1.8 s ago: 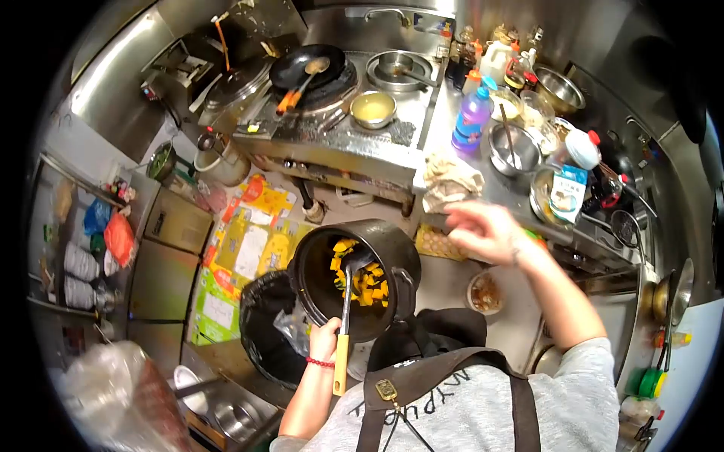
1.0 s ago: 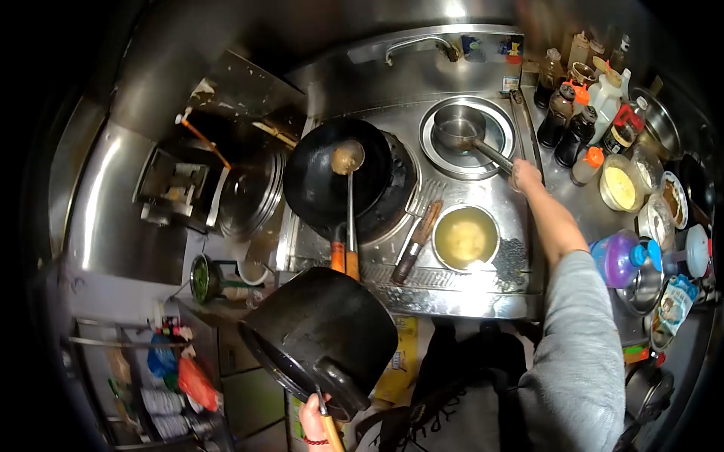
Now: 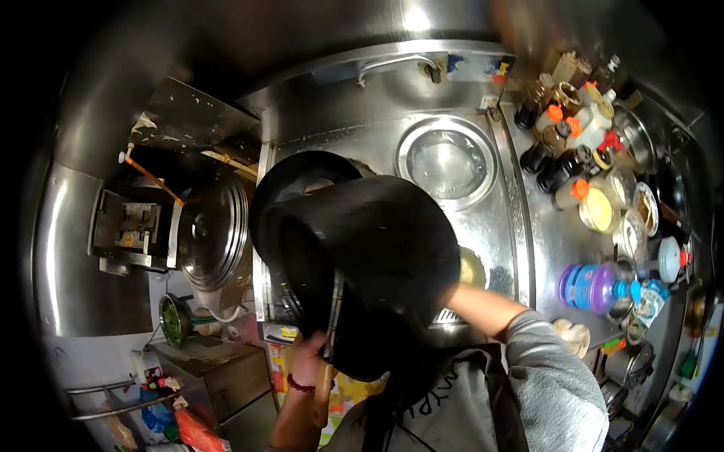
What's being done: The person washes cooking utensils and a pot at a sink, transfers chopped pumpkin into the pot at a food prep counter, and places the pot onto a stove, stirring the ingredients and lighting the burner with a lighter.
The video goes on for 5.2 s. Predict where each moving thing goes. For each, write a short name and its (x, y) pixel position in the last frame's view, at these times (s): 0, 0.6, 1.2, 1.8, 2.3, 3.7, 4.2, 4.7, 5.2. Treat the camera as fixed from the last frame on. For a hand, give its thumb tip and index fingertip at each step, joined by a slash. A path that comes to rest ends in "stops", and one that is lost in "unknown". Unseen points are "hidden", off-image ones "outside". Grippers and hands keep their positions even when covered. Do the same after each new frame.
black two-handled pot: (360, 271) (453, 200) (469, 173) (468, 172) (467, 164) (470, 167) (474, 174) (467, 163) (486, 211)
ladle with light wooden handle: (329, 353) (431, 247) (456, 203) (453, 194) (457, 189) (503, 180) (501, 193) (526, 173) (554, 199)
steel water scoop with long handle: (338, 198) (303, 218) stops
curved steel faucet spout: (390, 61) (390, 90) (463, 90) (434, 100) stops
left hand: (327, 333)/(328, 321) (426, 232)/(424, 229) (449, 194)/(435, 187) (448, 184)/(436, 187) (446, 180)/(445, 179) (453, 192)/(435, 181) (457, 201)/(434, 183) (449, 187)/(428, 174) (452, 237)/(454, 218)
right hand: (416, 270)/(409, 261) (408, 84)/(406, 69) (507, 122)/(501, 118) (450, 141)/(441, 137) (469, 187)/(450, 180) (497, 169)/(493, 164) (495, 193)/(492, 192) (524, 172)/(518, 169) (547, 198)/(544, 193)

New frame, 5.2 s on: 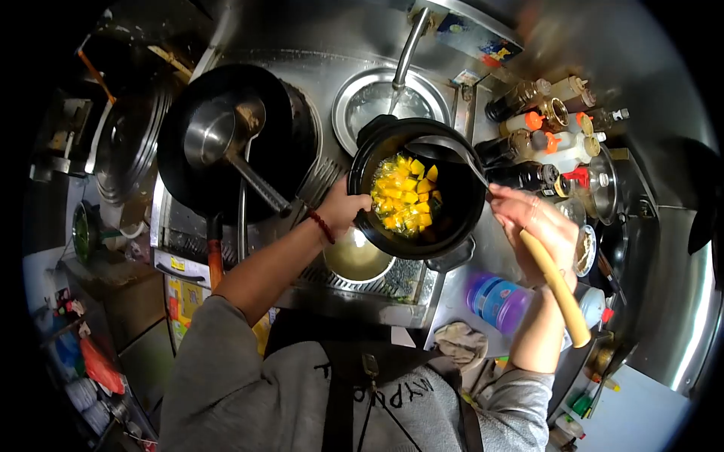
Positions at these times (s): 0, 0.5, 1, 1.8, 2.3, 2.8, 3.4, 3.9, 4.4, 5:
black two-handled pot: (416, 189) (424, 247) (425, 262) (432, 267) (442, 272) (446, 273) (437, 278) (440, 270) (437, 270) (438, 258)
ladle with light wooden handle: (509, 217) (415, 235) (371, 239) (365, 216) (367, 215) (371, 218) (356, 249) (353, 238) (354, 236) (366, 211)
left hand: (368, 205)/(377, 185) (378, 254)/(387, 238) (378, 258)/(391, 244) (384, 262)/(390, 258) (392, 265)/(400, 255) (393, 272)/(406, 260) (394, 259)/(400, 264) (392, 244)/(405, 239) (389, 254)/(399, 247) (386, 254)/(400, 239)
right hand: (501, 212)/(501, 205) (413, 240)/(393, 227) (374, 244)/(363, 235) (365, 235)/(366, 232) (372, 233)/(374, 233) (375, 231)/(377, 232) (366, 255)/(368, 246) (358, 251)/(365, 242) (364, 246)/(360, 251) (379, 223)/(380, 218)

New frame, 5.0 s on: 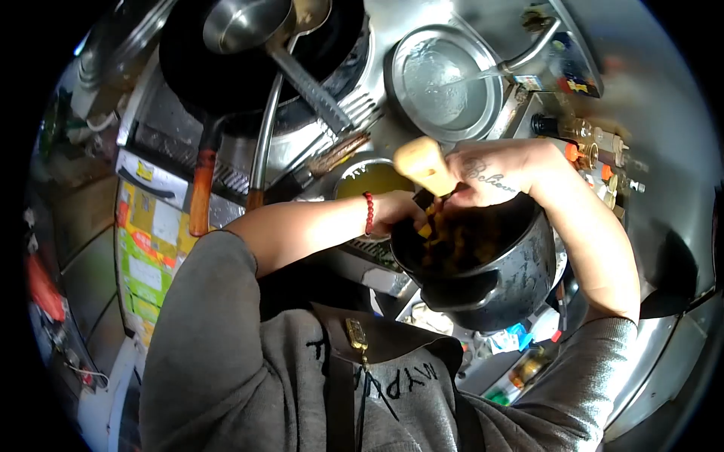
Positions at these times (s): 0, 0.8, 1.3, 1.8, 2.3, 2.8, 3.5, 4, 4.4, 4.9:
black two-handled pot: (473, 249) (466, 122) (472, 112) (476, 114) (473, 113) (478, 108) (478, 110) (469, 111) stops
ladle with light wooden handle: (443, 184) (529, 212) (492, 286) (463, 262) (525, 282) (483, 124) (491, 171) (465, 143) stops
left hand: (422, 226)/(437, 214) (428, 114)/(428, 92) (440, 107)/(428, 90) (448, 105)/(433, 93) (445, 107)/(425, 83) (452, 95)/(425, 77) (451, 98)/(430, 84) (446, 96)/(429, 86) (449, 95)/(434, 89) (447, 95)/(434, 89)
right hand: (457, 204)/(456, 198) (529, 189)/(536, 173) (498, 275)/(502, 268) (468, 255)/(467, 246) (528, 278)/(531, 270) (480, 135)/(483, 116) (495, 187)/(505, 159) (388, 338)/(387, 328) (352, 351)/(350, 345) (366, 343)/(364, 338)

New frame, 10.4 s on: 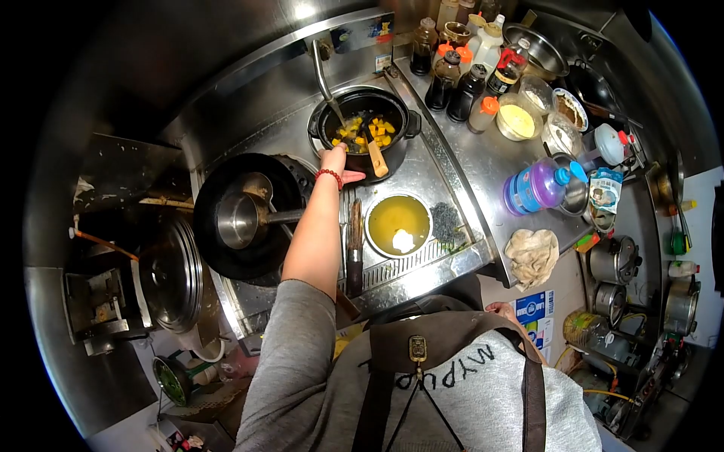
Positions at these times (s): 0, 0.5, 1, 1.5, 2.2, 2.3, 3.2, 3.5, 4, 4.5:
right hand: (492, 311)/(487, 311) (488, 314)/(485, 313) (489, 315)/(485, 316) (451, 207)/(446, 200) (401, 124)/(409, 110) (401, 124)/(411, 108) (399, 124)/(411, 114) stops

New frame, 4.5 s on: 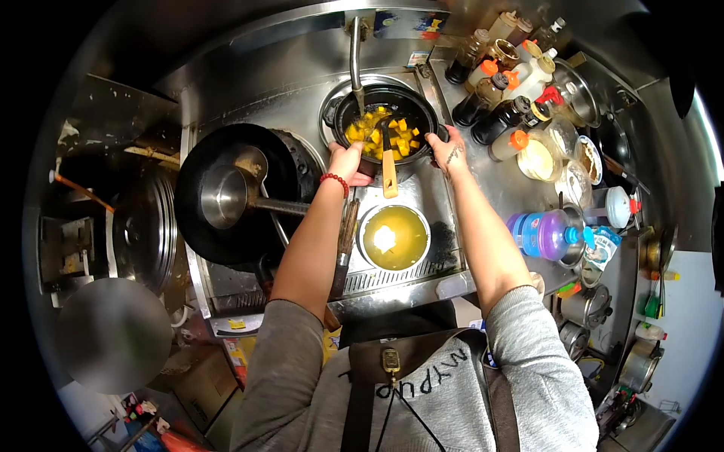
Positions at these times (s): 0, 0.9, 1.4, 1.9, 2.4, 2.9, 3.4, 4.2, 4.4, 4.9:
black two-handled pot: (385, 130) (380, 127) (385, 123) (388, 130) (423, 187) (601, 341) (612, 396) outside outside outside
ladle with light wooden handle: (388, 153) (381, 147) (377, 150) (371, 146) (377, 192) (611, 343) (616, 392) outside outside outside
left hand: (362, 143)/(344, 146) (350, 132)/(320, 119) (328, 109)/(328, 110) (327, 108)/(327, 112) (340, 148)/(336, 143) (616, 300)/(616, 288) (630, 363)/(631, 357) (602, 448)/(601, 448) outside outside
right hand: (426, 134)/(440, 127) (426, 130)/(440, 124) (427, 133)/(441, 124) (429, 128)/(442, 125) (486, 198)/(493, 190) (627, 360)/(630, 350) (610, 418)/(610, 415) outside outside outside

